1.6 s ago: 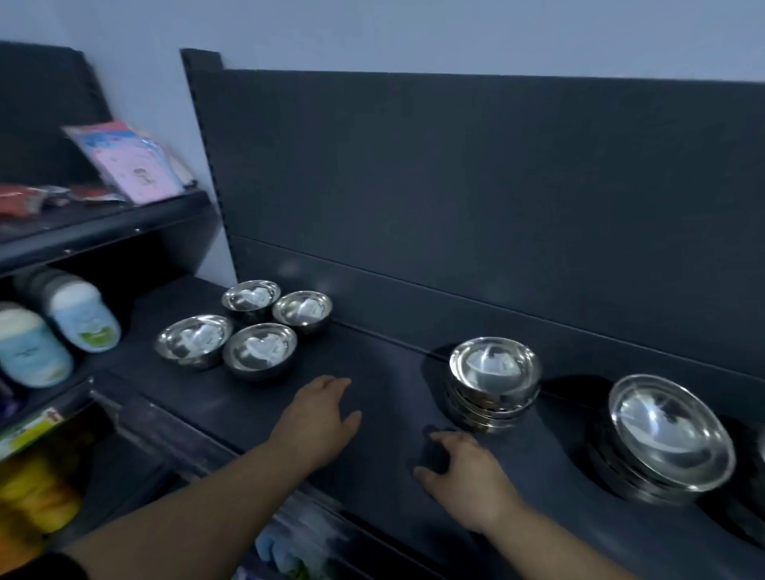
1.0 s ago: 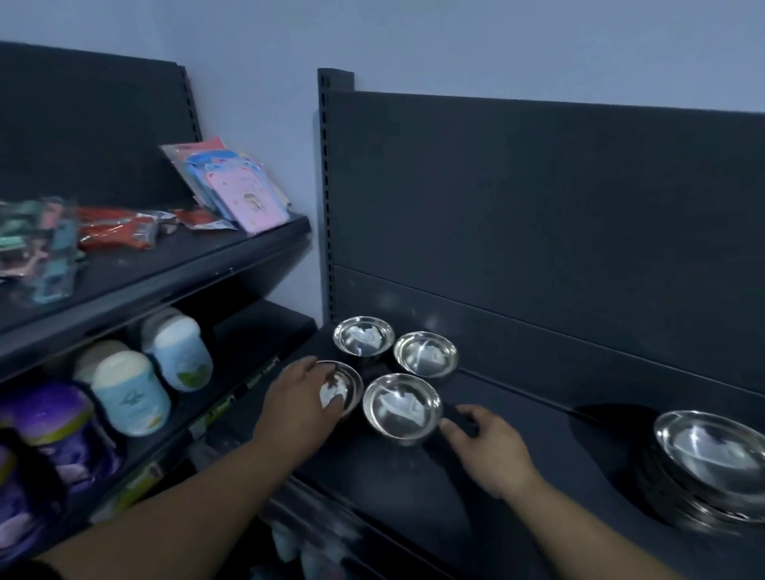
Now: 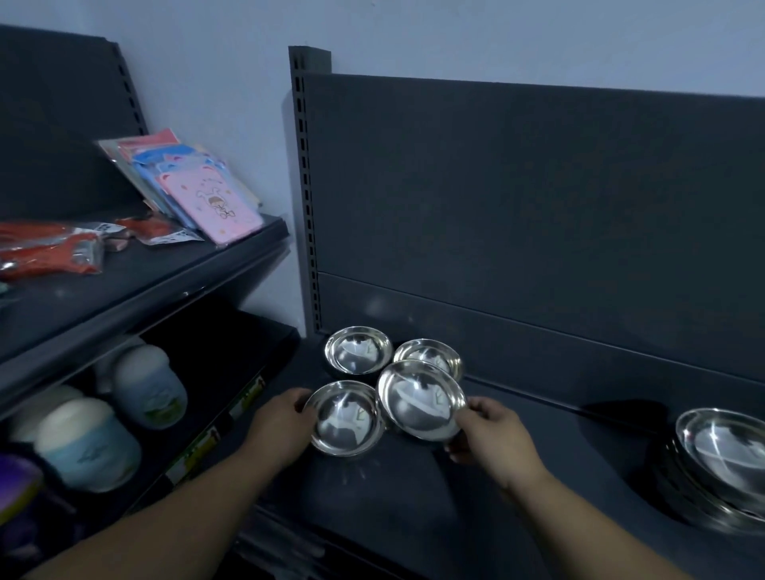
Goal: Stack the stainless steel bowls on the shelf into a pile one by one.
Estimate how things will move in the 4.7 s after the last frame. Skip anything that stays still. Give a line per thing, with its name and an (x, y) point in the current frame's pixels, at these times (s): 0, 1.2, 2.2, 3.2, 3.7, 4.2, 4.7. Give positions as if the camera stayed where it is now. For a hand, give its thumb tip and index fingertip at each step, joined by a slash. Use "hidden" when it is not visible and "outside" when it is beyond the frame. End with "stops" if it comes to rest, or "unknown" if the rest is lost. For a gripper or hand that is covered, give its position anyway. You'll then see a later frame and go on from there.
small stainless steel bowl: (344, 419) (341, 436) (372, 430) stops
small stainless steel bowl: (421, 401) (340, 405) (363, 410) (363, 410) (363, 410) (369, 416) (369, 417)
small stainless steel bowl: (429, 358) (428, 368) (401, 383) (390, 407) (375, 406) stops
small stainless steel bowl: (357, 352) (357, 352) (358, 347) (374, 362) (379, 373) stops
left hand: (315, 401)/(312, 392) (311, 393)/(319, 394) (343, 352)/(336, 356) (339, 357)/(348, 356) (353, 349)/(355, 362) (349, 351)/(371, 369) (342, 349)/(368, 375)
right hand: (456, 414)/(448, 412) (440, 392)/(441, 387) (433, 386)/(423, 386) (427, 381)/(420, 393) (423, 379)/(413, 389) (422, 377)/(408, 375) (424, 379)/(403, 373)

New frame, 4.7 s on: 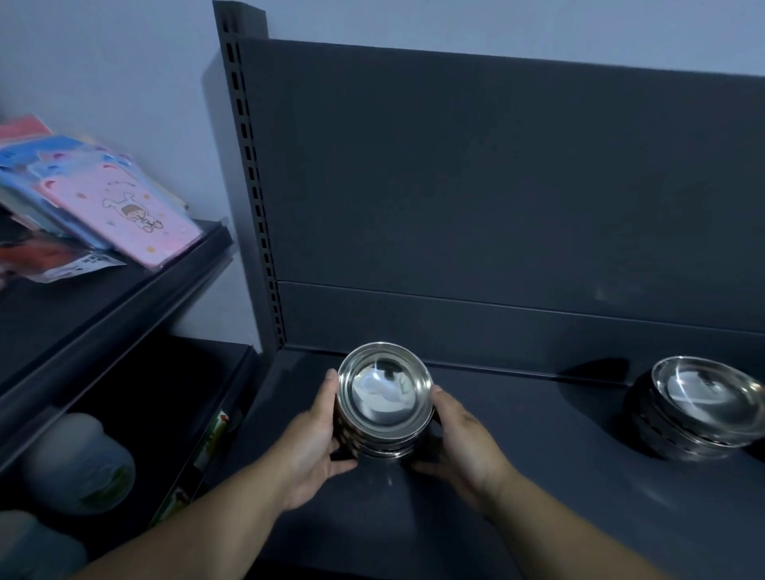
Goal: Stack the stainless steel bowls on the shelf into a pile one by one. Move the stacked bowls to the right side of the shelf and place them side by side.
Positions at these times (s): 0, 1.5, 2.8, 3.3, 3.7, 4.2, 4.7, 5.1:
small stainless steel bowl: (385, 389) hidden outside outside outside outside outside outside

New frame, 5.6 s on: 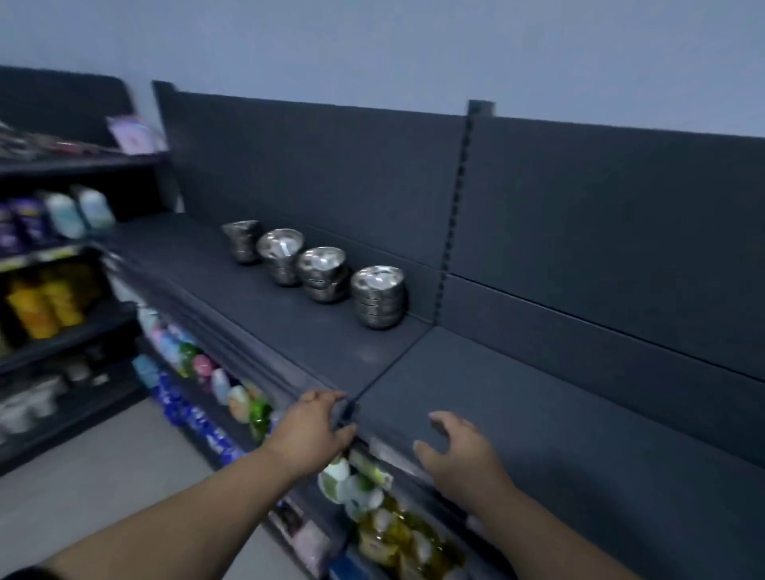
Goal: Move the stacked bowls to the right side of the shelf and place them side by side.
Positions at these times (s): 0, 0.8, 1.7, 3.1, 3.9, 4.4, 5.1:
stack of steel bowls: (243, 240) (243, 240) (243, 240) (202, 216) (32, 490) outside outside
left hand: (356, 425)/(342, 388) (106, 344)/(91, 323) (176, 226)/(183, 209) (179, 209)/(214, 207) outside/(127, 455) (294, 560)/(423, 549) outside
right hand: (416, 437)/(427, 411) (198, 324)/(206, 310) (210, 236)/(234, 216) (171, 216)/(212, 212) outside/(47, 539) outside outside

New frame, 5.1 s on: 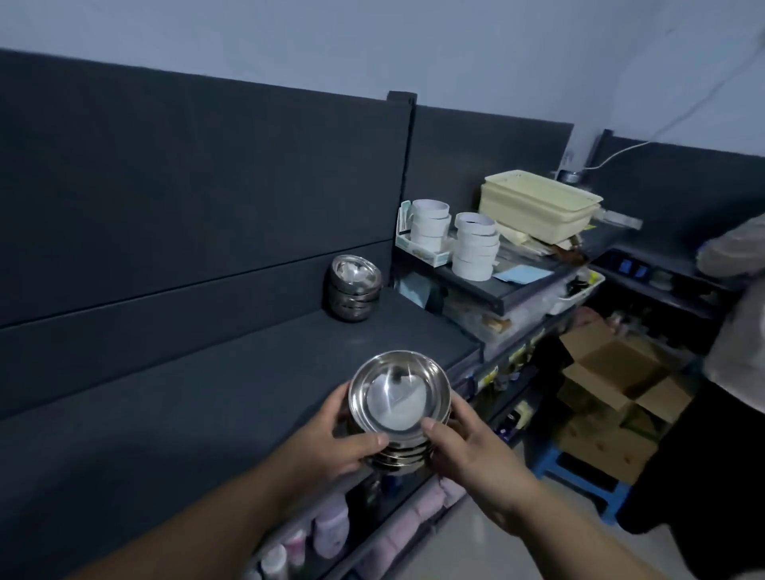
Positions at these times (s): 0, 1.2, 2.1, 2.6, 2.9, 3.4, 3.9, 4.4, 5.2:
stack of steel bowls: (399, 407) (298, 300) stops
left hand: (386, 444)/(372, 388) (307, 310)/(276, 294) outside unknown
right hand: (415, 422)/(420, 385) (308, 294)/(306, 297) (267, 533)/(235, 515) unknown

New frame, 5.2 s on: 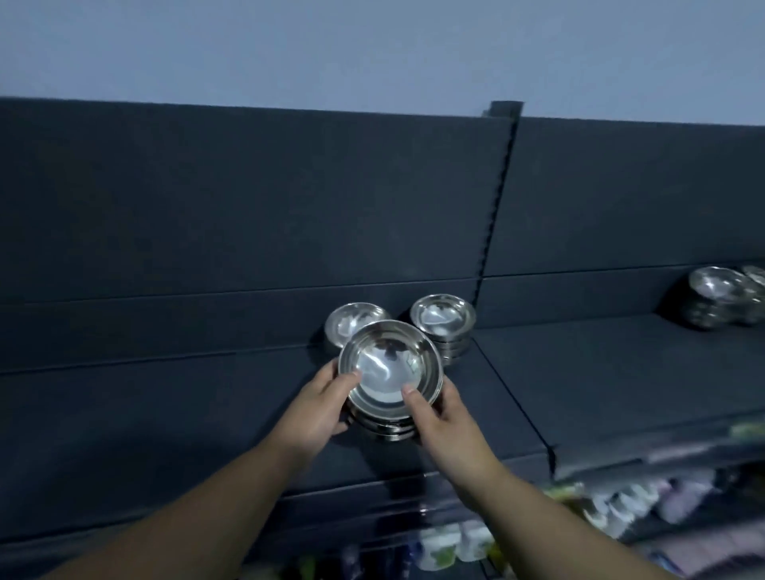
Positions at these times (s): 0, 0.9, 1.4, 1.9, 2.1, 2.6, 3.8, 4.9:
stack of steel bowls: (390, 378) outside outside outside outside outside outside outside
left hand: (358, 364)/(364, 350) outside outside outside outside outside outside outside
right hand: (402, 385)/(414, 366) outside outside outside outside outside outside outside/(478, 579)

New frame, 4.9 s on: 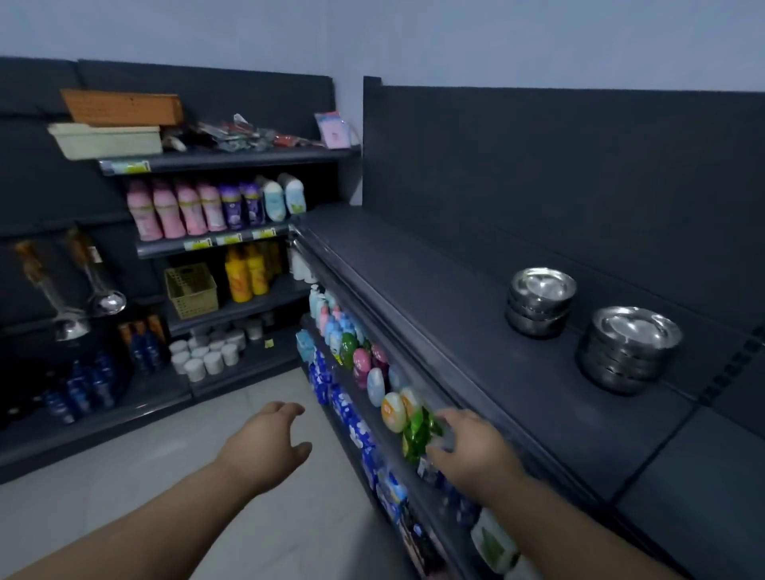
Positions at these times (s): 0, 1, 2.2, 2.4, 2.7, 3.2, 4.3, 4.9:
stack of steel bowls: (540, 300) (539, 290) (669, 460) outside outside outside hidden outside
left hand: (314, 440)/(305, 402) (504, 274)/(501, 271) (650, 438)/(661, 423) outside outside outside outside outside
right hand: (428, 443)/(433, 409) (524, 285)/(559, 301) (654, 486)/(708, 491) outside outside outside outside outside

